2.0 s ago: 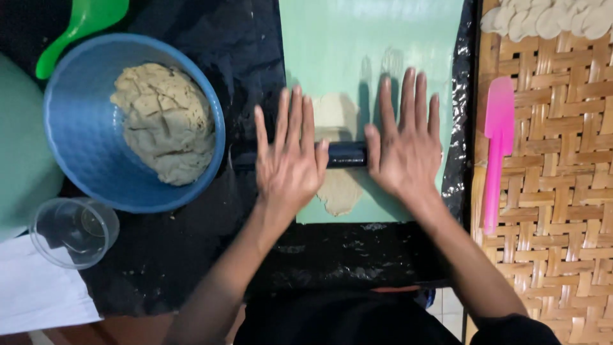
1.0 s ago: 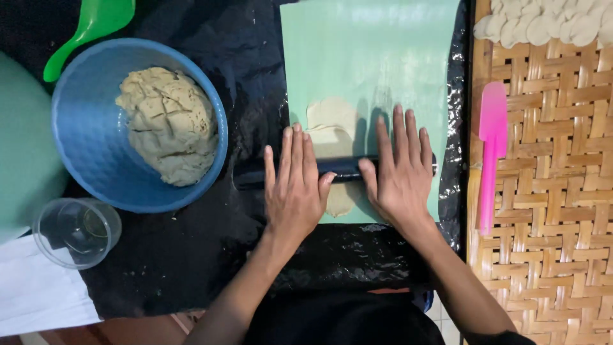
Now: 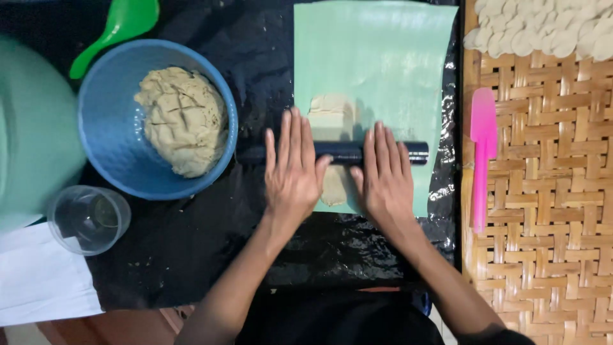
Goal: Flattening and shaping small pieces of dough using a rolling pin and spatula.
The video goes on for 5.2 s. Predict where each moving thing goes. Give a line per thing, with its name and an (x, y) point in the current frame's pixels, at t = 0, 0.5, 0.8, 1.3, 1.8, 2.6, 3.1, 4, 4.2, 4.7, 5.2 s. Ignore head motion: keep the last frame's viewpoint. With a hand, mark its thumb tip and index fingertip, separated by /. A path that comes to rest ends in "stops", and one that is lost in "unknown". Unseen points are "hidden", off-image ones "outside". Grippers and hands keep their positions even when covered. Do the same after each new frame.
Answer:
black rolling pin: (333, 153) (338, 147) (338, 110) (341, 96) (346, 91) (339, 128) (335, 156) (345, 153) (347, 147) (340, 175) (348, 157)
flattened dough sheet: (331, 146) (335, 163) (332, 149) (341, 157) (341, 157) (335, 150) (332, 142) (337, 146) (337, 132) (327, 127) (334, 138)
left hand: (330, 156)/(302, 118) (330, 154)/(309, 115) (338, 71)/(307, 29) (337, 60)/(327, 38) (339, 117)/(333, 79) (328, 122)/(308, 89) (320, 144)/(296, 105) (334, 121)/(312, 80) (327, 107)/(296, 70) (326, 177)/(303, 142) (329, 140)/(306, 102)
right hand: (352, 168)/(373, 131) (354, 159)/(374, 121) (354, 81)/(374, 40) (381, 18)/outside (381, 16)/outside (371, 118)/(382, 87) (374, 138)/(397, 99) (382, 140)/(404, 96) (378, 95)/(408, 55) (387, 167)/(407, 131) (386, 130)/(408, 93)

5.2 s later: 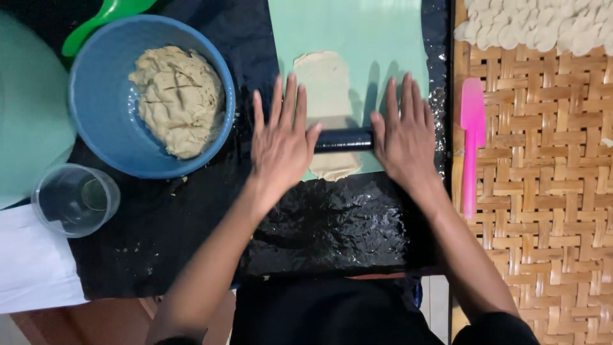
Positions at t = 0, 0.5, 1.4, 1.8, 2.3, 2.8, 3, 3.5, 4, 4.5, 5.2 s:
black rolling pin: (338, 141) (337, 160) (334, 150) (336, 140) (331, 164) (337, 200) (341, 215) (341, 236) (342, 171) (340, 138) (330, 128)
flattened dough sheet: (326, 116) (325, 126) (330, 101) (333, 111) (325, 118) (327, 151) (327, 151) (327, 151) (326, 153) (326, 154) (328, 134)
left hand: (320, 124)/(297, 87) (319, 143)/(297, 108) (315, 175)/(298, 134) (319, 121)/(294, 77) (313, 154)/(295, 120) (316, 222)/(307, 188) (301, 239)/(313, 209) (307, 247)/(308, 236) (312, 192)/(310, 164) (322, 124)/(298, 83) (298, 156)/(290, 124)
right hand: (375, 114)/(395, 79) (384, 135)/(390, 104) (372, 167)/(396, 136) (364, 111)/(386, 75) (373, 148)/(388, 113) (378, 217)/(395, 187) (382, 236)/(396, 210) (378, 234)/(394, 215) (356, 178)/(367, 144) (354, 115)/(366, 78) (373, 178)/(375, 169)

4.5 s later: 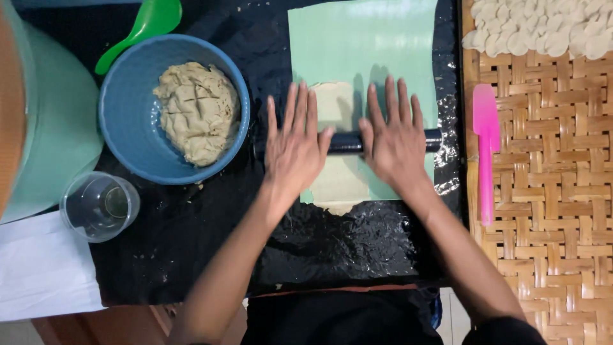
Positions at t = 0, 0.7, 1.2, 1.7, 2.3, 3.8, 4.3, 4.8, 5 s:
black rolling pin: (349, 143) (339, 132) (341, 108) (333, 106) (335, 106) (337, 106) (342, 101) stops
pink spatula: (487, 152) (487, 152) (508, 156) (407, 180) (399, 177) (406, 176) (456, 148) stops
small dough scrap: hidden hidden hidden hidden (341, 198) (341, 198) (341, 198) (357, 212) (395, 209)
left hand: (331, 129)/(308, 90) (308, 159)/(300, 128) (317, 104)/(299, 101) (310, 100)/(291, 103) (312, 100)/(293, 101) (314, 98)/(294, 99) (340, 120)/(303, 101) stops
right hand: (363, 120)/(374, 84) (382, 182)/(384, 173) (508, 164)/(517, 161) (409, 190)/(400, 171) (407, 187)/(386, 168) (403, 180)/(395, 168) (394, 200)/(391, 185) (385, 206)/(383, 195) (410, 182)/(406, 169)

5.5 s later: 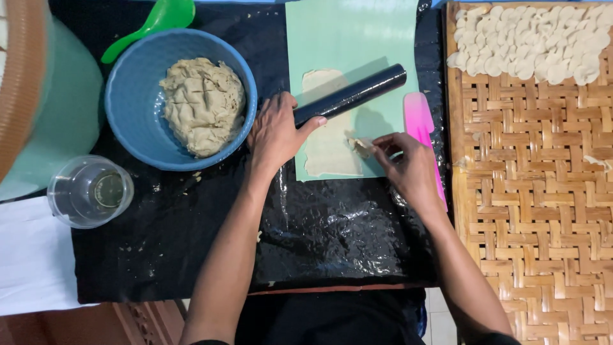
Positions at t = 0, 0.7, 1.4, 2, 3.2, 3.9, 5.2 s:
black rolling pin: (327, 107) (326, 107) (328, 114) (313, 159) (319, 183) (321, 165) (322, 152)
pink spatula: (426, 146) (426, 146) (426, 146) (417, 163) (421, 156) stops
light green plastic mat: (354, 85) (354, 85) (350, 94) (330, 113) stops
flattened dough sheet: (330, 127) (330, 127) (330, 127) (330, 127) (300, 131) (312, 135) (306, 125)
small dough scrap: (360, 146) (368, 159) (368, 159) (368, 159) hidden hidden hidden
left hand: (325, 122)/(292, 106) (324, 122)/(294, 108) (322, 136)/(300, 117) (299, 186)/(277, 163) (311, 200)/(307, 170) (323, 127)/(301, 92) (331, 142)/(313, 106)
right hand: (374, 150)/(379, 143) (367, 176)/(373, 170) (393, 175)/(380, 186) (414, 182)/(409, 167) (345, 194)/(352, 162) (352, 122)/(362, 96) (349, 142)/(362, 111)

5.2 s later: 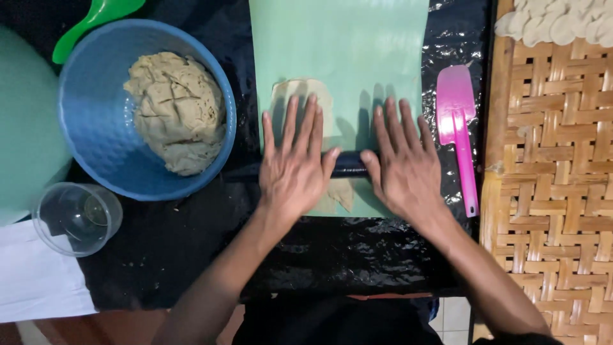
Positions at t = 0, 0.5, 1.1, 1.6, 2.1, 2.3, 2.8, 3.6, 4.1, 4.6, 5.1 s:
black rolling pin: (328, 166) (334, 151) (336, 187) (328, 202) (329, 206) (328, 222) (333, 185) (324, 214) (333, 179) (330, 176) (337, 143)
flattened dough sheet: (304, 143) (319, 173) (314, 168) (299, 148) (302, 146) (301, 153) (306, 152) (298, 160) (308, 160) (302, 155) (319, 172)
left hand: (339, 152)/(315, 107) (341, 101)/(314, 60) (336, 205)/(332, 170) (340, 212)/(317, 166) (340, 211)/(314, 169) (335, 240)/(315, 197) (346, 169)/(321, 125) (318, 230)/(317, 200) (344, 168)/(318, 124) (343, 160)/(314, 116) (349, 99)/(329, 59)
right hand: (362, 152)/(380, 109) (383, 81)/(404, 44) (401, 156)/(402, 146) (376, 176)/(380, 141) (374, 190)/(389, 150) (369, 223)/(391, 183) (375, 150)/(393, 115) (362, 228)/(378, 193) (368, 161)/(380, 125) (362, 156)/(379, 116) (388, 75)/(407, 43)

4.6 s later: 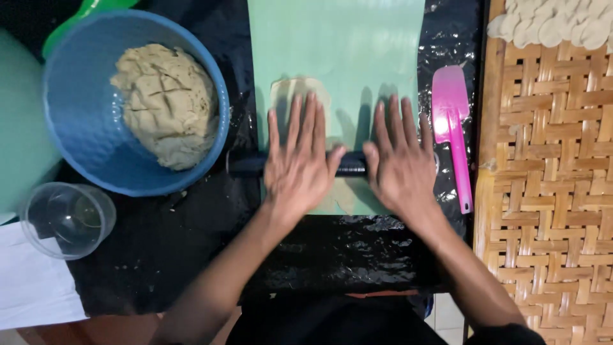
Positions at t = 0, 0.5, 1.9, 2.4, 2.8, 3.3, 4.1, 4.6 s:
black rolling pin: (331, 165) (340, 134) (325, 168) (326, 186) (323, 161) (327, 159) (232, 162) (228, 179)
pink spatula: (456, 137) (456, 137) (456, 137) (456, 137) (456, 137) (456, 137) (485, 127) (247, 197)
flattened dough sheet: (304, 144) (321, 168) (313, 195) (304, 175) (310, 186) (322, 211) (302, 212) (302, 212)
left hand: (345, 149)/(317, 103) (353, 85)/(333, 43) (332, 146)/(310, 103) (315, 201)/(310, 167) (327, 172)/(302, 120) (335, 158)/(311, 111) (249, 178)/(207, 161) (254, 195)/(214, 162)
right hand: (364, 145)/(382, 104) (392, 61)/(412, 29) (355, 157)/(371, 113) (352, 199)/(370, 159) (353, 176)/(373, 131) (371, 144)/(393, 103) (479, 134)/(490, 124) (270, 235)/(253, 216)

